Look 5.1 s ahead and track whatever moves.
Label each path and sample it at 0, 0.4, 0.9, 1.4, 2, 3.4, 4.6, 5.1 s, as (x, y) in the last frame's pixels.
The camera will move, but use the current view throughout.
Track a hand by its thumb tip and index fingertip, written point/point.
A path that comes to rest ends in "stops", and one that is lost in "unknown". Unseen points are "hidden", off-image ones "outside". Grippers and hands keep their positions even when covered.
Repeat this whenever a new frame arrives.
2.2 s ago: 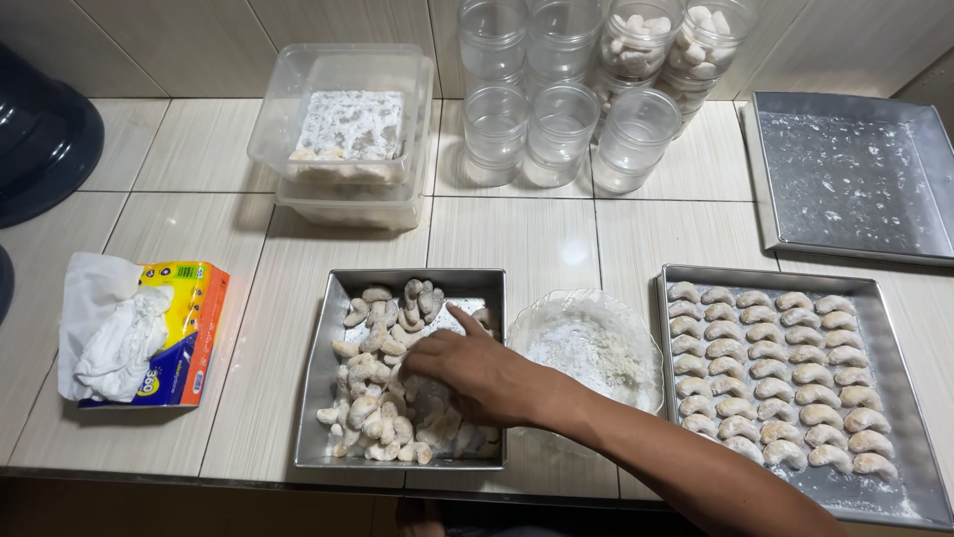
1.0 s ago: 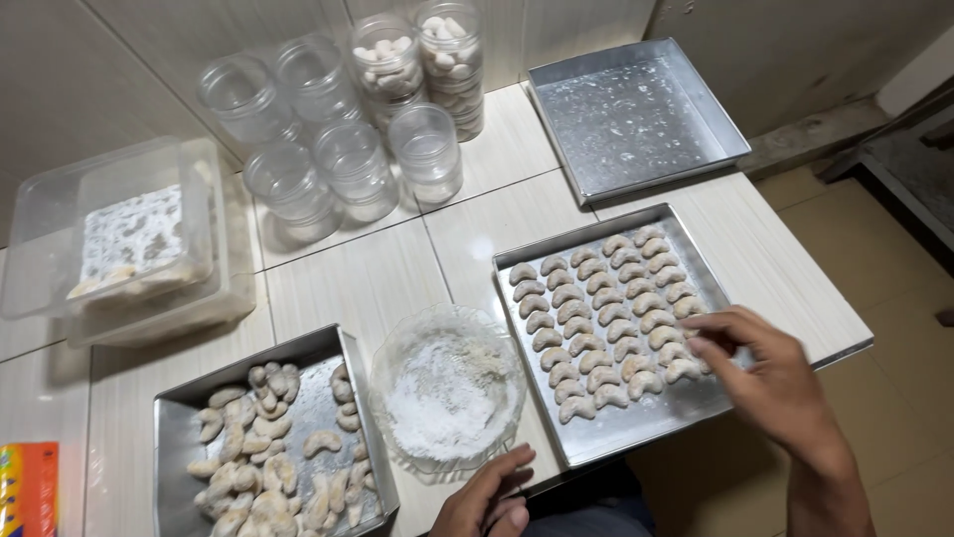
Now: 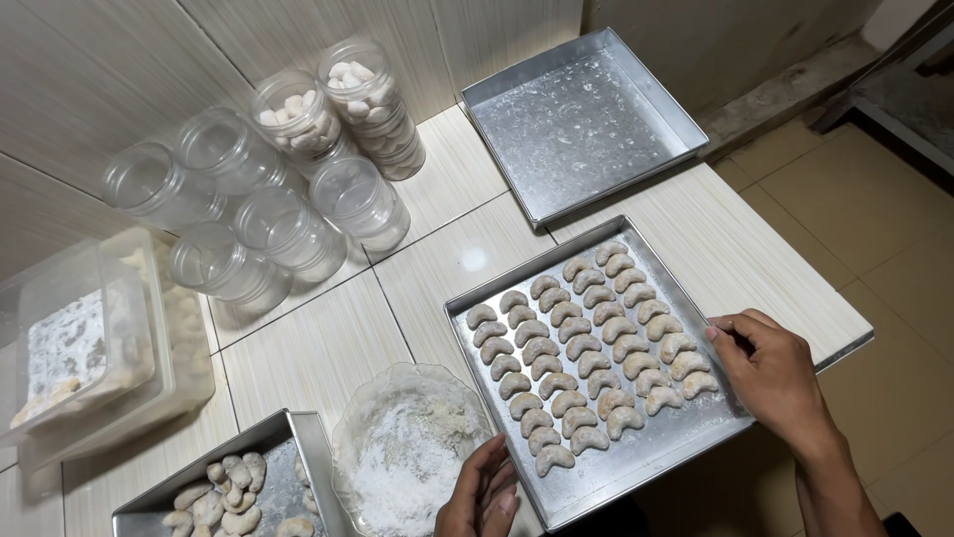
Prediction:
metal tray with rows of crescent cookies: (593, 367) (626, 347) (696, 305) (738, 275) (726, 273) stops
empty square metal tray: (580, 125) (580, 125) (580, 125) (580, 125) (580, 125) (585, 123) (345, 333) outside
left hand: (513, 493)/(499, 440) (541, 463)/(536, 417) (620, 412)/(620, 396) (689, 381)/(687, 364) (680, 374)/(671, 360) (521, 185)/(525, 200) (96, 505)/(122, 489) outside
right hand: (715, 332)/(706, 332) (744, 309)/(737, 311) (815, 269)/(810, 271) (867, 236)/(864, 237) (896, 230)/(870, 210) (696, 118)/(687, 121) unknown

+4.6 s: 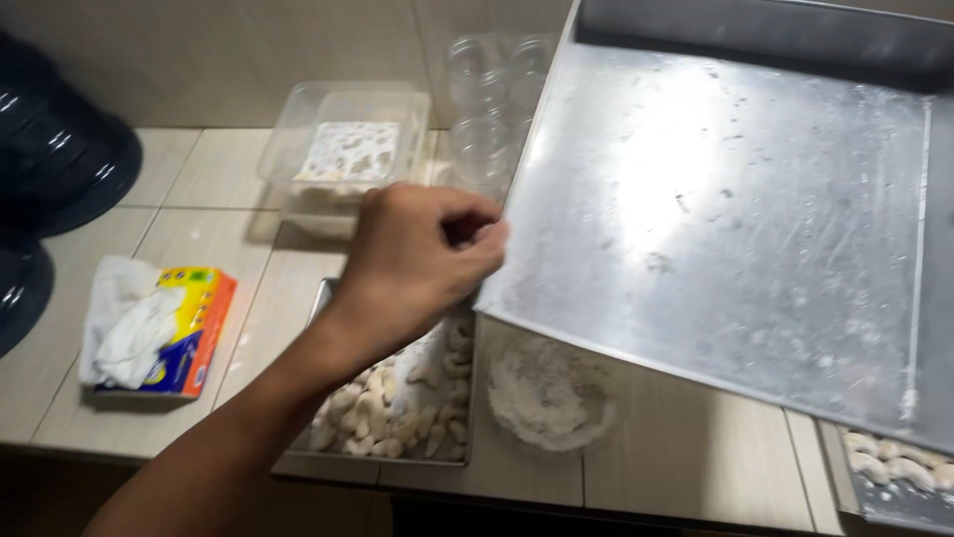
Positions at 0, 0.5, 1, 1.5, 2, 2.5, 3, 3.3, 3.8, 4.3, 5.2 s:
metal tray with rows of crescent cookies: (912, 455) (912, 455) (912, 455) (912, 455) (912, 455) (927, 416) (914, 383) (883, 311) (829, 227) (825, 213) (832, 202)
empty square metal tray: (745, 216) (392, 347) (349, 380) (505, 289) stops
left hand: (505, 231)/(509, 234) (239, 416)/(240, 401) (232, 446)/(236, 435) (223, 415)/(210, 384) (762, 394)/(744, 405) (835, 421)/(821, 444) (830, 394)/(829, 402) (795, 312)/(797, 323) (751, 233)/(746, 241) (752, 221)/(737, 234) (255, 357)/(246, 337)

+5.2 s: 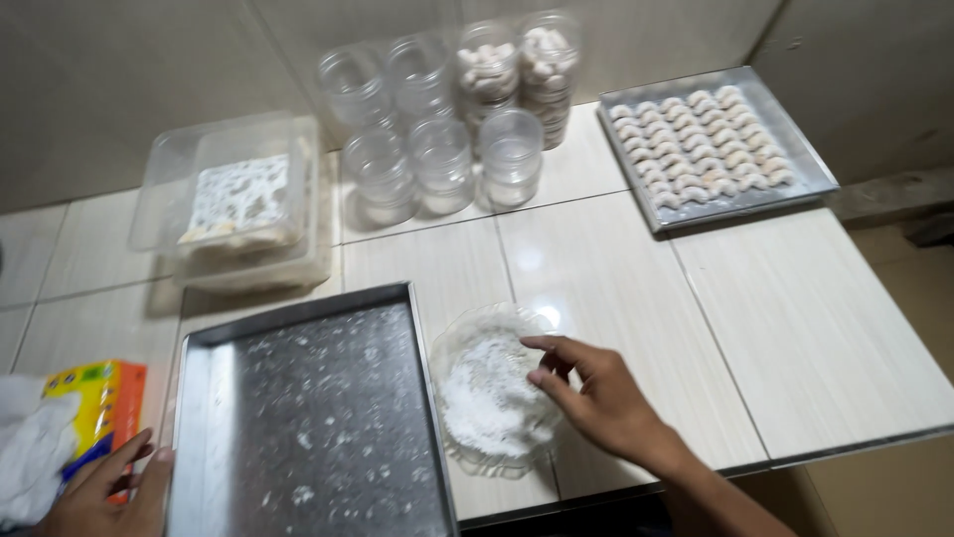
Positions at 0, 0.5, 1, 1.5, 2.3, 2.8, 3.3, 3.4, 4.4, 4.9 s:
empty square metal tray: (310, 425) (326, 433) (330, 434) (421, 391) (773, 409) (718, 375) (699, 361) (696, 359) (691, 351) (678, 330)
left hand: (164, 453)/(149, 433) (180, 469)/(186, 459) (164, 472)/(182, 455) (229, 455)/(242, 416) (682, 454)/(654, 414) (649, 427)/(613, 372) (631, 426)/(600, 376) (631, 430)/(598, 378) (113, 376)/(122, 357) (195, 337)/(223, 323)
right hand: (534, 376)/(524, 343) (441, 435)/(438, 381) (436, 427)/(430, 374) (554, 378)/(548, 327) (920, 409)/(902, 370) (844, 363)/(828, 330) (824, 349)/(806, 319) (819, 346)/(802, 316) (799, 340)/(786, 310) (810, 336)/(799, 309)

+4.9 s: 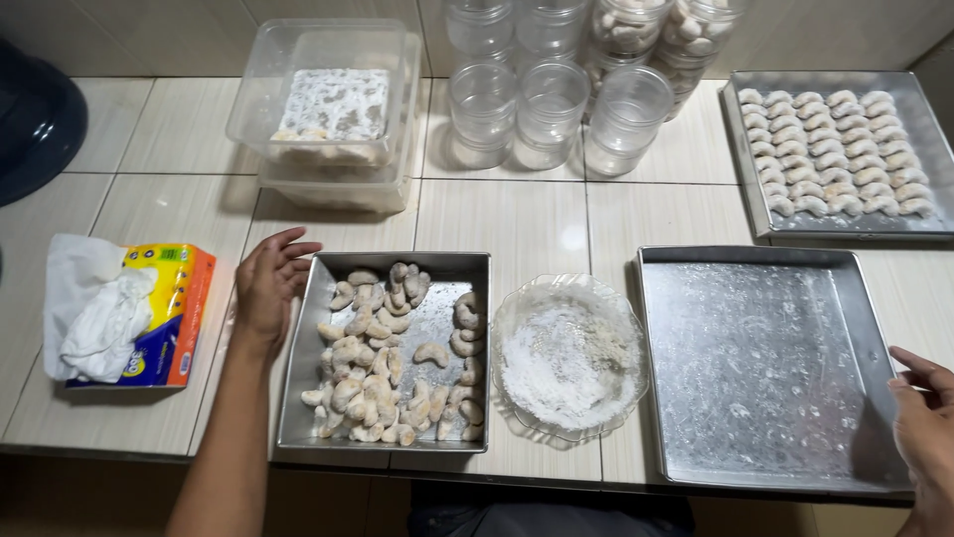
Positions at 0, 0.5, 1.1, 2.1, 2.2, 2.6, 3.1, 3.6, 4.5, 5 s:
left hand: (276, 239)/(302, 232) (272, 209)/(297, 208) (285, 216)/(298, 218) (248, 216)/(289, 253) (249, 218)/(290, 250) (266, 214)/(291, 248) (268, 215)/(290, 246) (277, 215)/(291, 247) (284, 215)/(292, 249) (284, 215)/(292, 248)
right hand: (897, 379)/(894, 349) (859, 349)/(859, 312) (545, 358)/(529, 346) (370, 332)/(372, 327) (356, 333)/(362, 329) (345, 334)/(356, 330) (364, 329)/(368, 323) (419, 337)/(414, 338) (367, 346)/(370, 337) (370, 319)/(369, 318)

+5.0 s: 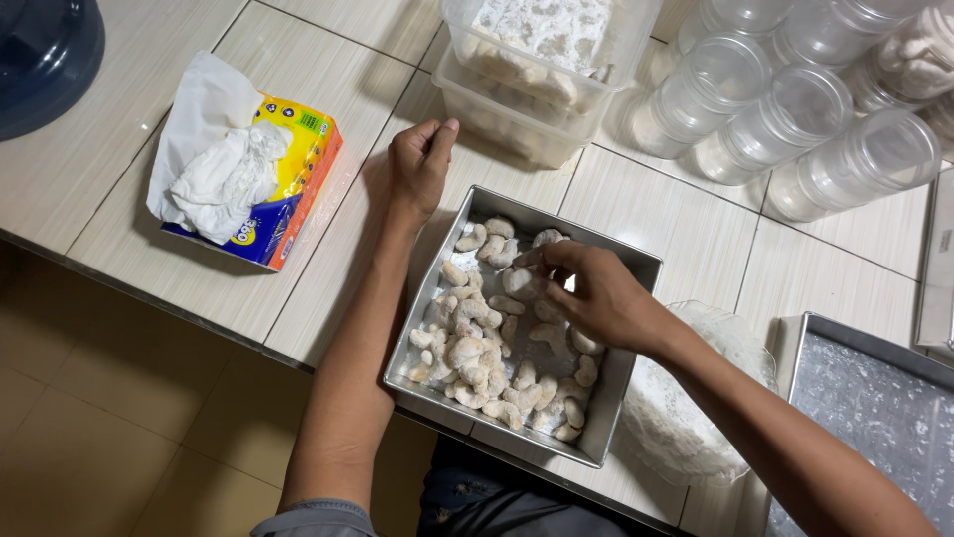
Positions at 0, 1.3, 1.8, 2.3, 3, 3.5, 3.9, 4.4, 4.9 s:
sugar-dusted crescent cookie: (517, 279) (711, 427) (687, 417) (685, 412) (686, 410) (672, 411) (668, 410) (669, 400) (669, 400)
left hand: (453, 122)/(444, 163) (439, 131)/(433, 164) stops
right hand: (537, 282)/(528, 279) (720, 452)/(726, 422) (691, 438)/(689, 413) (701, 438)/(692, 411) (693, 427)/(691, 417) (674, 430)/(682, 424) (672, 433)/(680, 420) (677, 418)/(684, 400) (682, 416)/(680, 407)

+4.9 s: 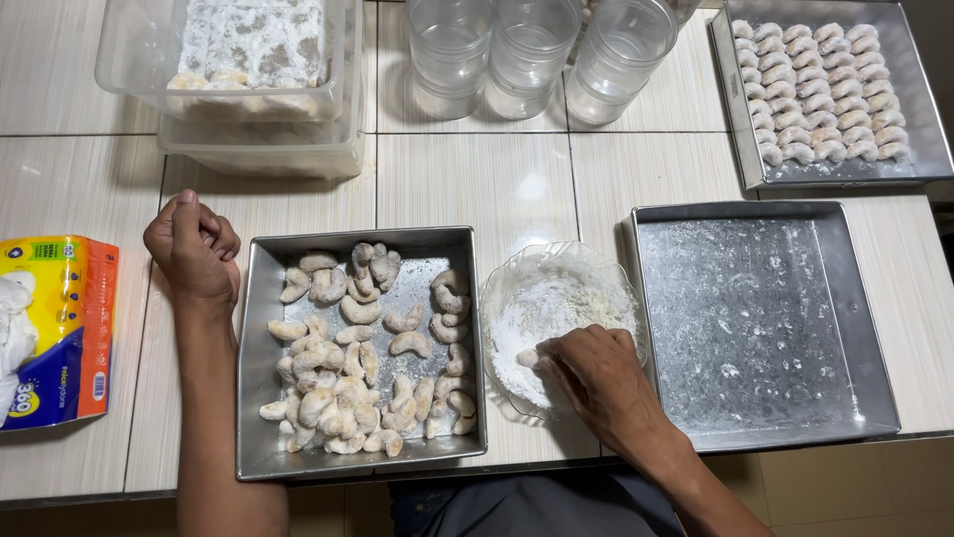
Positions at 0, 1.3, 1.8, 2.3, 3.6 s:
sugar-dusted crescent cookie: (529, 358) (534, 340) (560, 339) (566, 342) (662, 230)
right hand: (542, 370)/(543, 360) (560, 357)/(544, 362) (567, 352)/(561, 340) (569, 353)/(557, 322) (664, 234)/(671, 221)

